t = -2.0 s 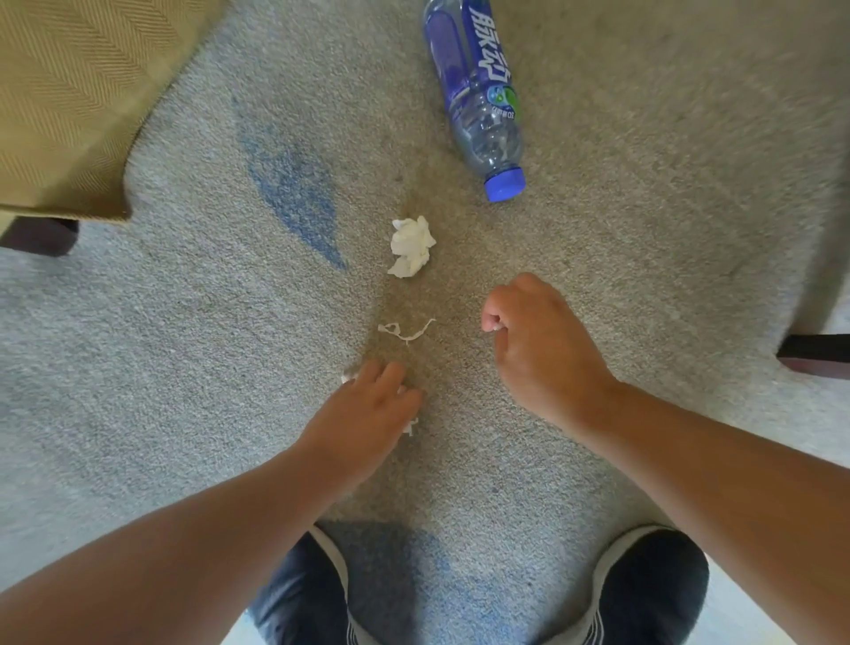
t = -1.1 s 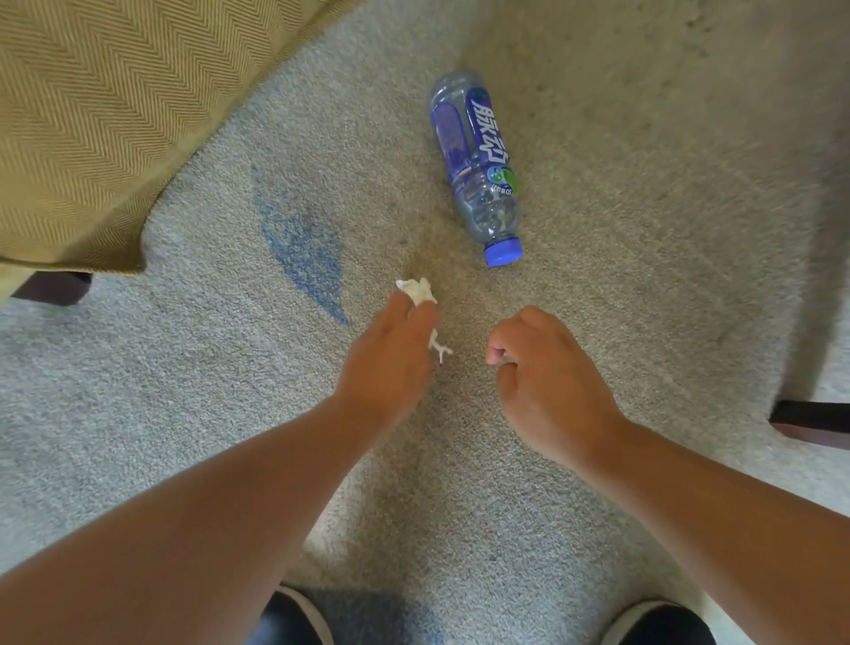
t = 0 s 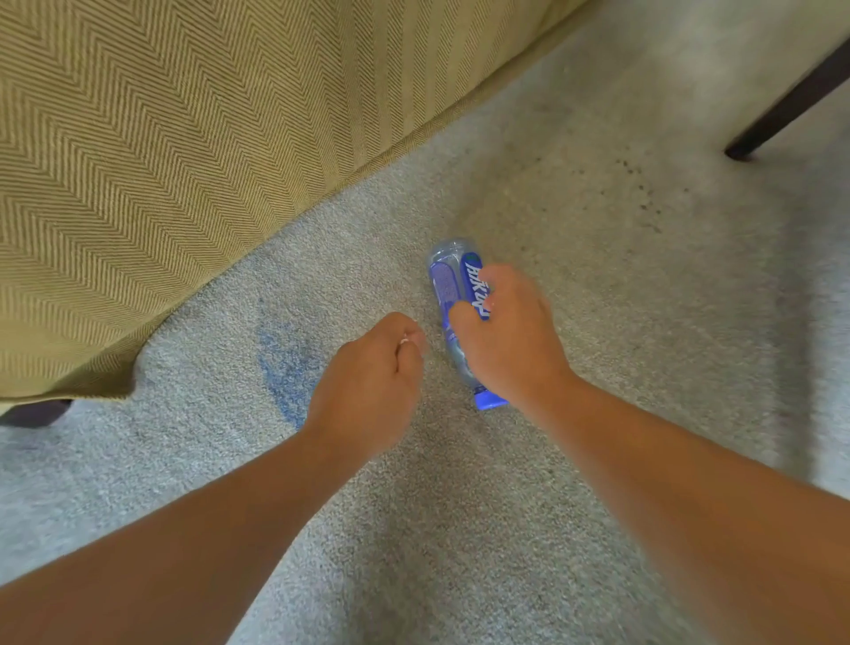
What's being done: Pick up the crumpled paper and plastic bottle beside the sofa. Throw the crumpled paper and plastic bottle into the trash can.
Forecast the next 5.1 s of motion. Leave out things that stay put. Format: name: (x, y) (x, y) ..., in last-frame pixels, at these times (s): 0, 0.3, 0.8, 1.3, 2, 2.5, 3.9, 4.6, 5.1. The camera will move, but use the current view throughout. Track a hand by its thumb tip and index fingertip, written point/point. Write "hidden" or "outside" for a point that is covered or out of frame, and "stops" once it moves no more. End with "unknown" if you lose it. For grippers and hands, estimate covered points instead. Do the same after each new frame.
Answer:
plastic bottle with blue cap: (460, 313) (460, 313) (460, 313) (458, 304) outside hidden hidden hidden hidden
crumpled white tissue wad: (404, 342) (400, 336) (393, 326) (374, 330) hidden hidden hidden hidden hidden
left hand: (408, 331)/(422, 346) (427, 298)/(434, 293) (406, 324)/(401, 351) (392, 317)/(365, 358) unknown
right hand: (458, 302)/(475, 279) (389, 272)/(383, 293) (442, 306)/(475, 287) (421, 319)/(483, 287) unknown

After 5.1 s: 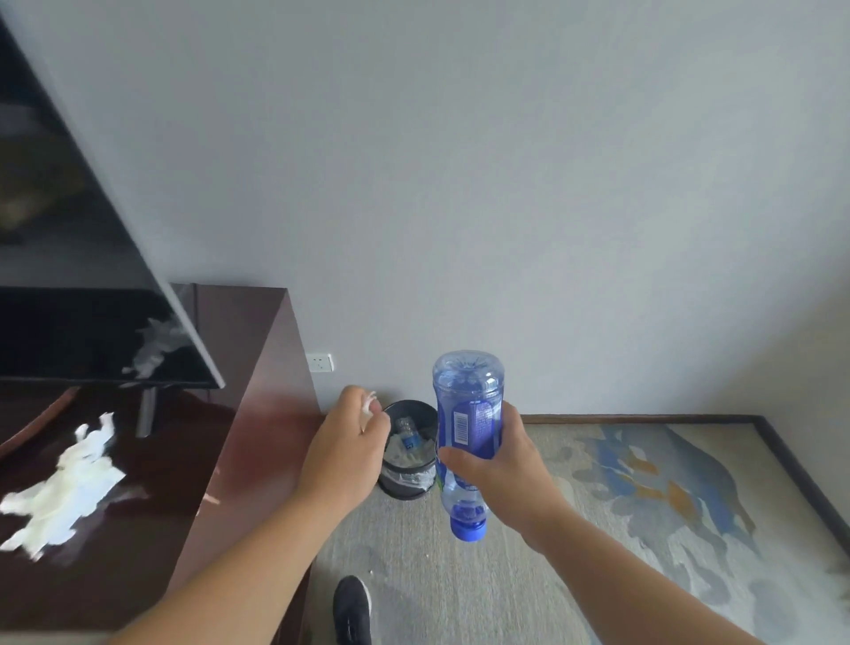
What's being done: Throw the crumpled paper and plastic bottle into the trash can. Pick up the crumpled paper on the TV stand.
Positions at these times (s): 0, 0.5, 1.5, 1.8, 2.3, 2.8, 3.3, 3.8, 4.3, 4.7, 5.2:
plastic bottle with blue cap: (469, 436) (445, 391) (401, 443) stops
crumpled white tissue wad: (368, 404) (375, 388) hidden hidden hidden hidden hidden hidden hidden hidden hidden
large ragged white tissue: (64, 489) (64, 489) (64, 489) (64, 489) (64, 489) (64, 489) (64, 489) (64, 489) (64, 489) (47, 496) (70, 493)
left hand: (378, 411)/(378, 414) (369, 390)/(375, 379) (393, 424)/(384, 408) (401, 396)/(396, 376) (400, 338)/(380, 316) (271, 517)/(205, 474) outside outside outside outside outside
right hand: (444, 453)/(468, 414) (422, 371)/(435, 359) (412, 409)/(425, 391) (419, 381)/(418, 368) (415, 336)/(408, 313) (310, 500)/(277, 444) (52, 593)/(45, 527) (19, 546)/(29, 499) (7, 557)/(14, 504) (83, 491)/(62, 493) (67, 453)/(77, 447)

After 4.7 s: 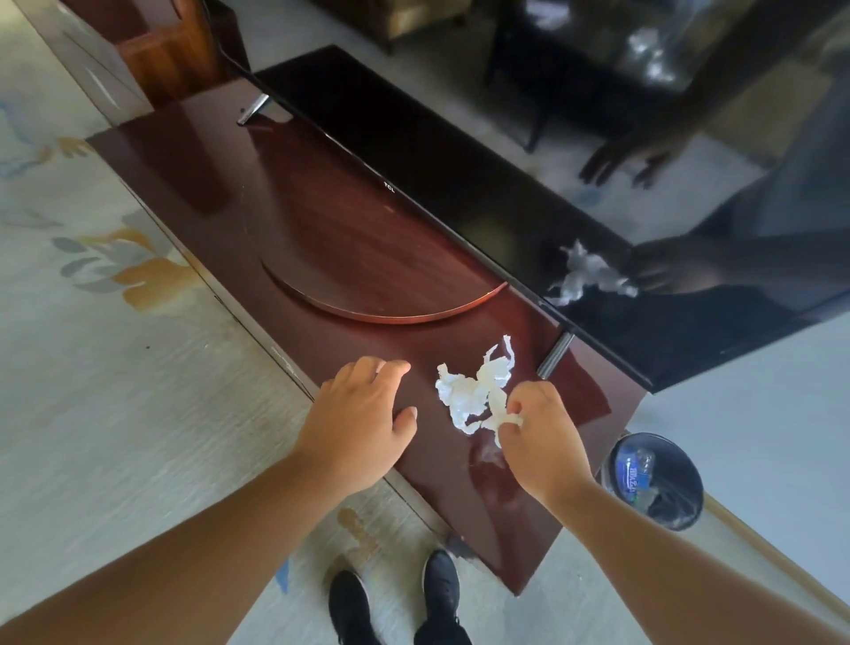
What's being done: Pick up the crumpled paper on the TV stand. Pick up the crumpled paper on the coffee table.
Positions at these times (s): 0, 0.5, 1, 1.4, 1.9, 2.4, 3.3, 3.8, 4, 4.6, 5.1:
large ragged white tissue: (478, 395) (492, 406) (479, 400) (473, 397) (478, 404) (468, 403) (315, 380) outside hidden hidden hidden
left hand: (413, 402)/(406, 356) (424, 394)/(416, 356) (427, 398)/(418, 361) (419, 400)/(411, 364) (418, 401)/(411, 365) (422, 400)/(413, 360) (201, 450)/(177, 392) unknown
right hand: (515, 422)/(511, 419) (523, 379)/(527, 376) (530, 406)/(513, 396) (509, 375)/(516, 366) (514, 401)/(497, 380) (479, 404)/(475, 390) (322, 380)/(310, 405) unknown

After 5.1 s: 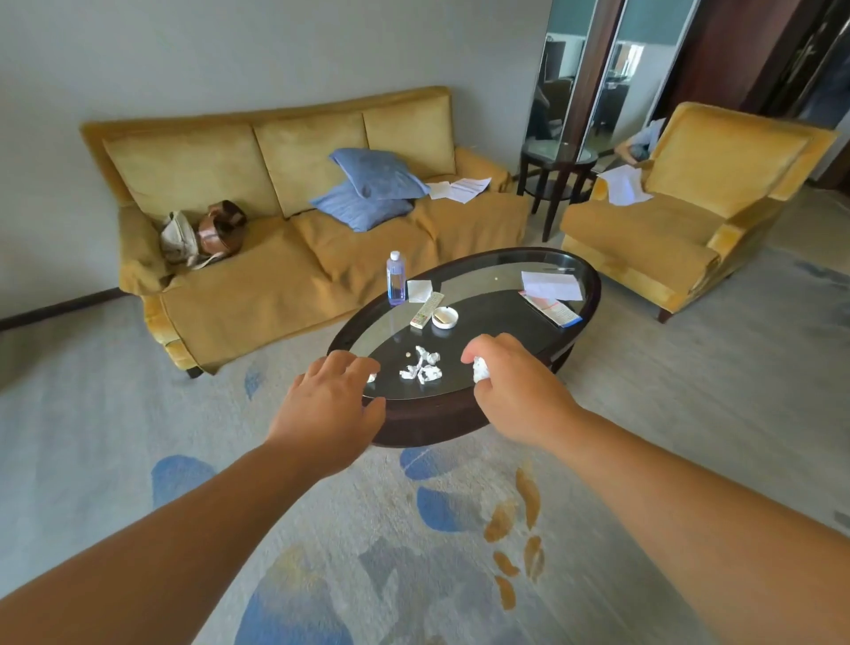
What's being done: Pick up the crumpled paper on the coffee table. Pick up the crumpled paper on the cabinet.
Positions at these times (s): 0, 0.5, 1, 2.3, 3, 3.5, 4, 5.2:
large ragged white tissue: (479, 370) (429, 310) (421, 335) hidden hidden hidden hidden hidden
twisted white tissue: (426, 356) (426, 356) (426, 356) (426, 356) (436, 358) (412, 349) (428, 327) (558, 257)
crumpled white tissue: (430, 374) (430, 374) (430, 374) (430, 374) (430, 374) (421, 372) (447, 333) (600, 271)
left hand: (384, 393)/(378, 361) (364, 323)/(361, 305) (371, 353)/(371, 344) (415, 377)/(414, 364) (424, 360)/(428, 359) (400, 353)/(413, 343) (420, 329)/(417, 326) (567, 255)/(573, 254)
right hand: (484, 372)/(466, 355) (432, 311)/(419, 304) (425, 337)/(416, 331) (431, 364)/(432, 355) (440, 367)/(443, 357) (427, 373)/(425, 370) (449, 333)/(448, 334) (587, 252)/(595, 266)

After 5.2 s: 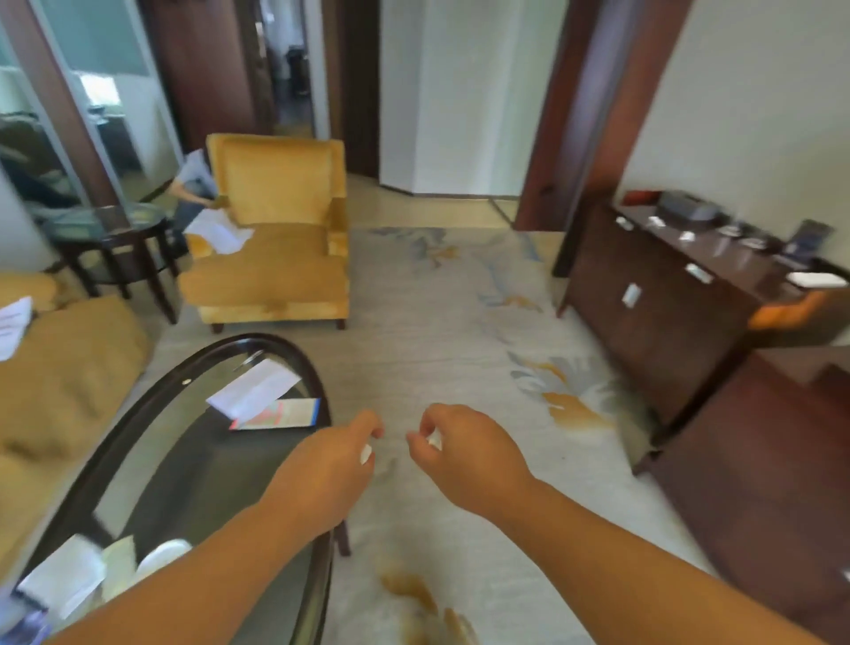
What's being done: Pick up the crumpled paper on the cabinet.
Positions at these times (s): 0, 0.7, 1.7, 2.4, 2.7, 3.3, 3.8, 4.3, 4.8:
twisted white tissue: (367, 453) (603, 328) (607, 209) (651, 184) hidden hidden hidden hidden hidden
crumpled white tissue: (436, 439) hidden (643, 219) (685, 199) hidden hidden hidden hidden hidden
small white paper wad: (656, 221) (656, 221) (656, 221) (656, 221) (656, 221) (657, 222) (652, 228) (691, 215) (730, 220)
small white paper wad: (688, 235) (688, 235) (688, 235) (688, 235) (688, 235) (683, 232) (675, 243) (701, 219) hidden
small white paper scrap: hidden (660, 378) (637, 233) (677, 208) (686, 206) (679, 232) (684, 223) (688, 214) (611, 377)
left hand: (372, 441)/(376, 433) (619, 323)/(609, 328) (613, 208)/(609, 212) (657, 183)/(651, 187) (669, 179)/(660, 185) (656, 215)/(661, 215) (652, 223)/(652, 219) (691, 208)/(693, 209) (732, 211)/(729, 214)
right hand: (408, 430)/(421, 434) (659, 336)/(646, 339) (642, 211)/(638, 218) (684, 193)/(680, 197) (693, 193)/(690, 195) (685, 226)/(686, 224) (681, 236)/(680, 235) (701, 212)/(701, 209) (735, 211)/(727, 215)

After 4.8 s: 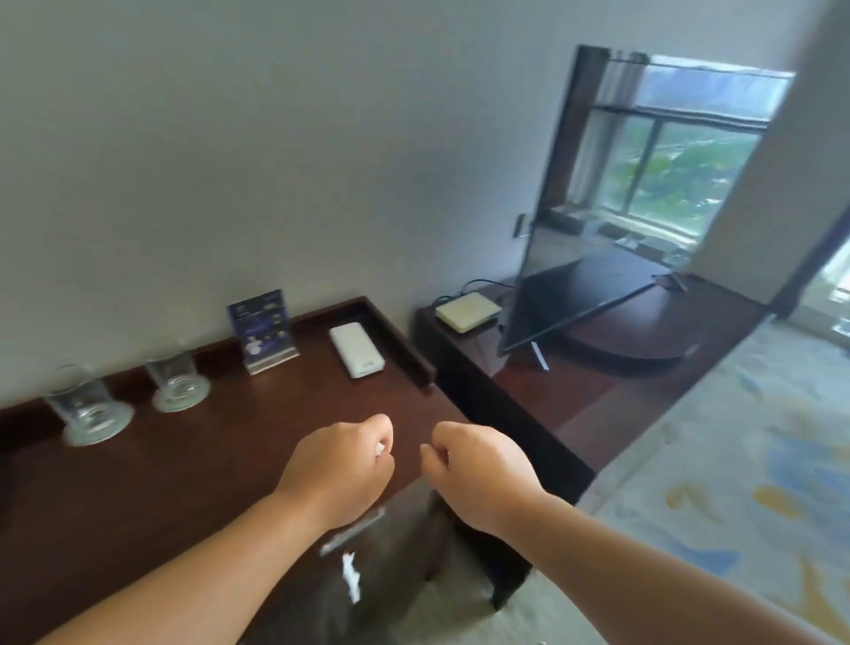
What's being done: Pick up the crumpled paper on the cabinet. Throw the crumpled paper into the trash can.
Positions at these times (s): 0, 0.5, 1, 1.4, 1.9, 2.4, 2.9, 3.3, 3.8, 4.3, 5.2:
small white paper wad: (380, 450) (717, 481) (601, 493) (496, 512) (488, 565) hidden hidden hidden hidden hidden hidden
small white paper wad: hidden hidden hidden hidden hidden hidden hidden hidden hidden (789, 581) outside
small white paper scrap: (351, 576) (351, 576) (351, 576) (351, 576) (351, 576) (381, 629) outside outside outside (803, 560) outside
left hand: (377, 443)/(377, 450) (721, 478)/(721, 486) (603, 492)/(606, 499) (496, 509)/(498, 517) (498, 559)/(488, 570) outside outside outside outside (707, 548)/(716, 551) outside
right hand: (421, 441)/(447, 466) (834, 491)/outside (695, 493)/(730, 529) (578, 504)/(605, 531) (565, 549)/(578, 584) outside outside outside outside (809, 589)/(802, 564) outside

